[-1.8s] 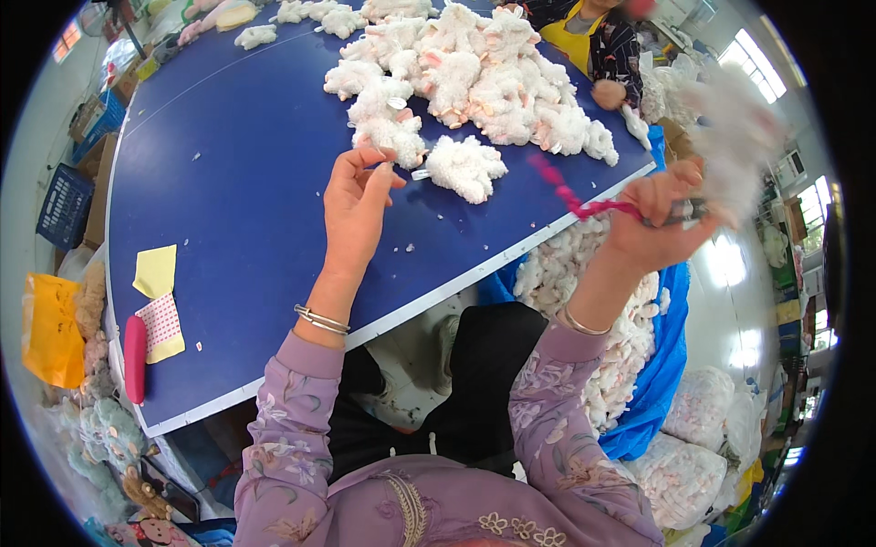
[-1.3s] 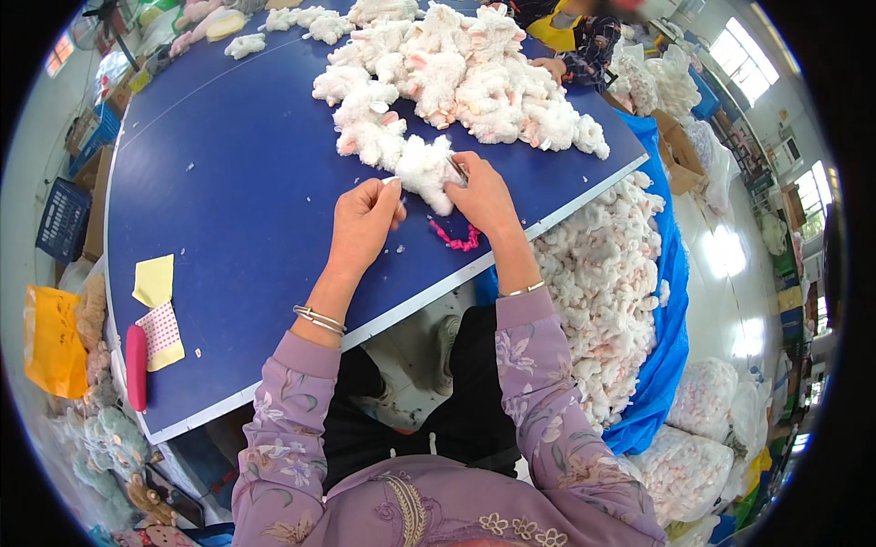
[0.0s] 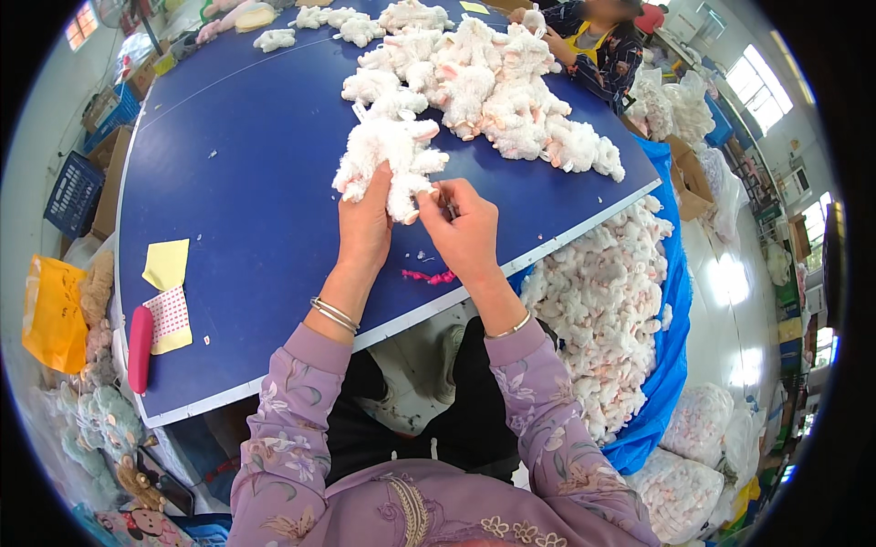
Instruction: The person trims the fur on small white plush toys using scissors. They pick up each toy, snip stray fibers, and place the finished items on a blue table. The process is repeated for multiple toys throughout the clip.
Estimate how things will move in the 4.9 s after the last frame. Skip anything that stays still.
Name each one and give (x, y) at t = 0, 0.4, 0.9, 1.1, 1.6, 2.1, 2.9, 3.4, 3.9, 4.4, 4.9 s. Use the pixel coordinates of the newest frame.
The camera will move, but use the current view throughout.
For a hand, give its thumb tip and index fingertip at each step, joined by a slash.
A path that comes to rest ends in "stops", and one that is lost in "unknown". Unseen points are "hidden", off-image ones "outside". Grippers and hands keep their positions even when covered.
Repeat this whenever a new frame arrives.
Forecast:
small scissors with pink cord: (446, 205) (646, 193) (426, 164) (429, 161) (443, 188) (451, 175) (432, 200) (433, 199) (453, 195) (481, 119) (454, 132)
white plush lamb: (390, 164) (636, 116) hidden hidden hidden hidden hidden hidden hidden hidden hidden
white plush lamb: (403, 146) (403, 146) (391, 145) (397, 145) (393, 152) (390, 158) (373, 156) (375, 153) (383, 165) hidden hidden
white plush lamb: (394, 105) (394, 105) (394, 105) (394, 105) (394, 105) (394, 105) (394, 105) (394, 105) (394, 105) (394, 105) (398, 184)
left hand: (381, 164)/(383, 152) (367, 152)/(367, 148) (382, 169)/(380, 163) (388, 169)/(392, 165) (399, 167)/(409, 170) (400, 175)/(412, 175) (383, 167)/(395, 173) (392, 162)/(400, 159) (359, 153)/(369, 152) (381, 159)/(388, 168) (407, 173)/(413, 167)
right hand: (421, 198)/(434, 190) (630, 161)/(600, 150) (411, 173)/(425, 161) (416, 172)/(426, 162) (422, 192)/(426, 176) (422, 183)/(436, 182) (406, 208)/(418, 188) (413, 204)/(419, 187) (439, 200)/(450, 197) (473, 121)/(480, 111) (438, 148)/(425, 141)

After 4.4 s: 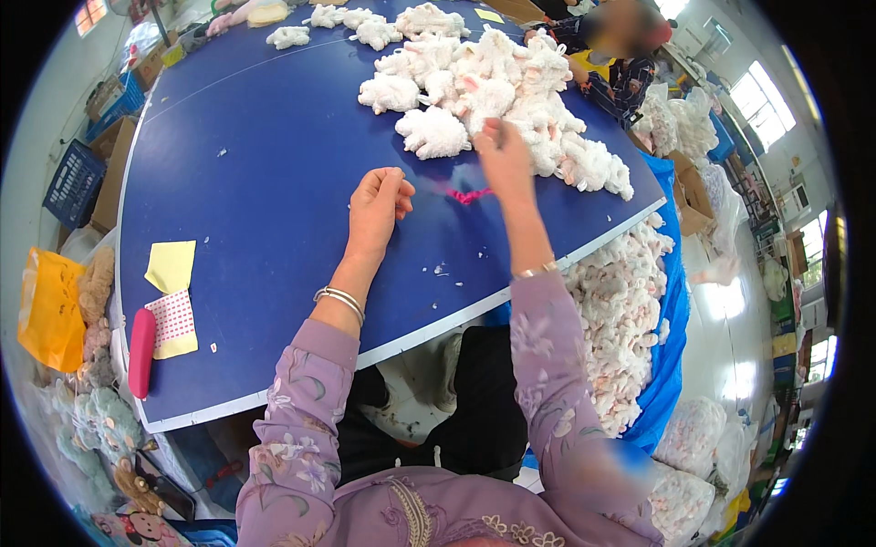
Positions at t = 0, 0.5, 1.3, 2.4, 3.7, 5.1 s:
small scissors with pink cord: (497, 134) (472, 147) (495, 171) (476, 206) (506, 172) (477, 181)
white plush lamb: (433, 133) (439, 203) (431, 180) (433, 191) (458, 201) (455, 199)
left hand: (396, 170)/(402, 179) (424, 187)/(428, 179) (428, 189)/(417, 171) (423, 199)/(427, 180) (425, 185)/(437, 195) (445, 232)/(447, 182)
right hand: (489, 136)/(495, 125) (456, 163)/(443, 154) (468, 175)/(465, 183) (463, 215)/(470, 217) (475, 171)/(474, 181) (465, 197)/(463, 203)

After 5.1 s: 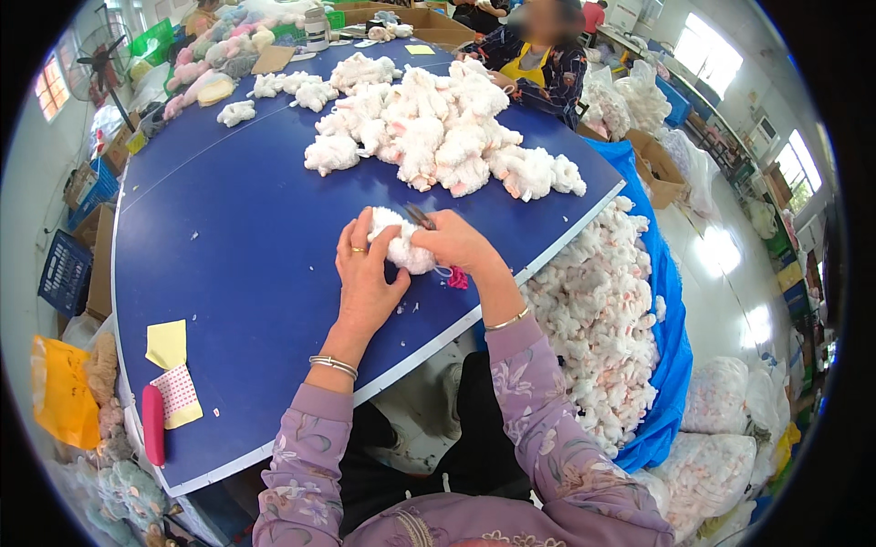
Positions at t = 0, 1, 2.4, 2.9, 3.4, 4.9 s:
small scissors with pink cord: (422, 219) (445, 204) (614, 191) (470, 178) (424, 228) (496, 172)
white plush lamb: (401, 242) (368, 232) (660, 105) hidden hidden hidden
white plush lamb: (463, 171) (463, 171) (463, 171) (450, 177) (383, 249) (693, 192)
left hand: (402, 273)/(392, 227) (386, 252)/(377, 232) (344, 227)/(367, 236) (364, 235)/(376, 239) (398, 265)/(399, 251) (337, 227)/(346, 222)
right hand: (412, 237)/(414, 242) (421, 214)/(412, 213) (617, 166)/(602, 147) (457, 194)/(467, 177) (421, 245)/(402, 236) (481, 178)/(471, 170)

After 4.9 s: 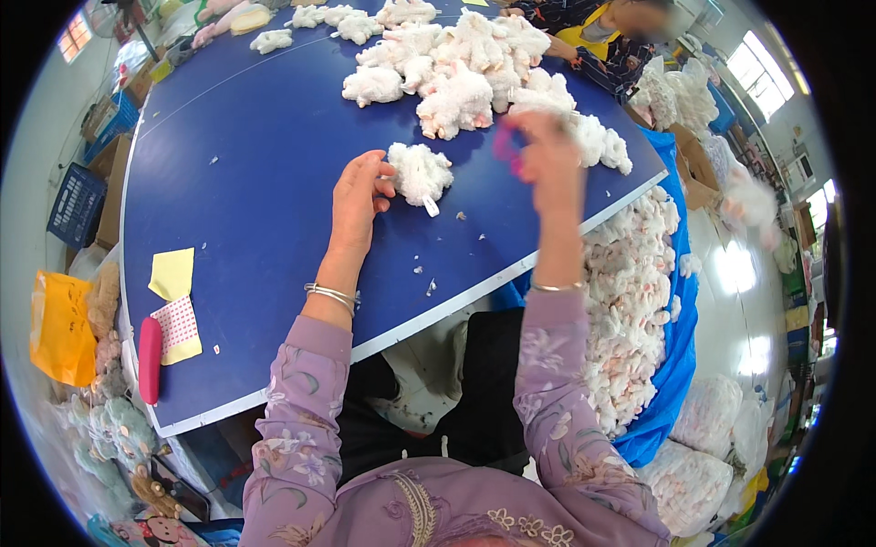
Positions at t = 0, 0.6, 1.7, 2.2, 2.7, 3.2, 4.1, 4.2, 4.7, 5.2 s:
small scissors with pink cord: (554, 130) (476, 150) (444, 201) (456, 202) (429, 198) (461, 189) (506, 106) (510, 100) (485, 124) (506, 132)
white plush lamb: (419, 174) (422, 184) (387, 183) (366, 173) (378, 176) (375, 170) (791, 222) (756, 269) hidden hidden
white plush lamb: (456, 107) (456, 107) (456, 107) (456, 107) (456, 107) (456, 107) (456, 107) (456, 107) (430, 156) (437, 177)
left hand: (375, 160)/(386, 157) (427, 197)/(419, 171) (379, 164)/(387, 163) (348, 158)/(357, 157) (358, 158)/(372, 158) (346, 150)/(368, 148) (395, 176)/(405, 170) (393, 176)/(403, 169) (398, 172)/(373, 148) (414, 187)/(433, 186)
right hand: (539, 133)/(528, 124) (457, 157)/(445, 172) (425, 204)/(441, 198) (424, 199)/(439, 194) (415, 208)/(425, 198) (427, 201)/(443, 180) (567, 98)/(557, 90) (484, 101)/(502, 96) (464, 138)/(455, 139) (478, 144)/(470, 141)

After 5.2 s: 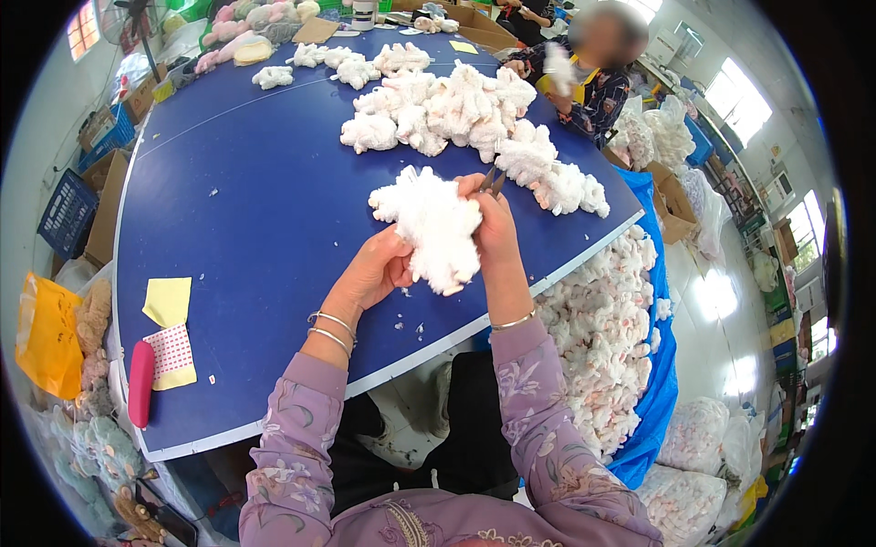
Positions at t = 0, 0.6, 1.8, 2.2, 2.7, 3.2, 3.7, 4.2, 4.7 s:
small scissors with pink cord: (493, 183) (429, 223) (410, 233) (418, 243) (429, 223) (433, 232) (419, 258) (659, 240) (458, 195)
white plush lamb: (431, 226) (354, 205) (360, 205) (355, 201) (365, 207) (378, 213) (369, 219) (733, 196) hidden
left hand: (407, 234)/(424, 233) (370, 211)/(379, 217) (384, 213)/(380, 207) (374, 210)/(377, 208) (382, 211)/(397, 218) (401, 223)/(404, 221) (352, 205)/(362, 201) (357, 199)/(380, 205) (351, 201)/(358, 197)
right hand: (467, 194)/(460, 191) (402, 228)/(408, 211) (402, 240)/(412, 233) (403, 248)/(409, 239) (404, 228)/(417, 216) (411, 227)/(423, 217) (399, 256)/(406, 254) (664, 203)/(643, 178) (435, 209)/(431, 207)

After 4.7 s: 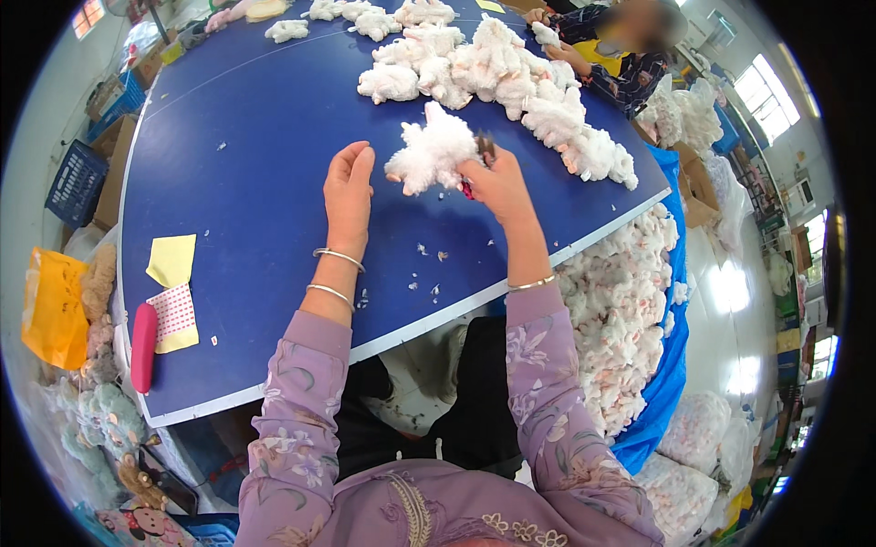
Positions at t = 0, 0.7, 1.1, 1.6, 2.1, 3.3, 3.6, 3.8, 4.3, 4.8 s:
small scissors with pink cord: (486, 150) (459, 184) (443, 177) (426, 190) (431, 189) (483, 166) (545, 153) (673, 182) (582, 171) (513, 154)
white plush lamb: (433, 150) (378, 145) (384, 145) (374, 144) (363, 143) (447, 194) (497, 156) (769, 150) hidden hidden
white plush lamb: hidden hidden hidden (606, 149) (606, 149) (606, 149) (606, 149) (606, 149) (572, 150) (462, 163)
left hand: (370, 151)/(378, 147) (382, 156)/(397, 165) (392, 166)/(403, 164) (381, 161)/(391, 164) (375, 159)/(383, 162) (459, 223)/(453, 205) (459, 227)/(462, 225) (454, 214)/(460, 220) (456, 203)/(459, 206) (436, 189)/(440, 179)
right hand: (460, 163)/(456, 162) (433, 183)/(441, 175) (414, 180)/(429, 167) (414, 194)/(424, 192) (403, 189)/(411, 189) (460, 170)/(457, 176) (531, 150)/(523, 151) (690, 166)/(675, 142) (563, 165)/(566, 162) (488, 158)/(487, 174)

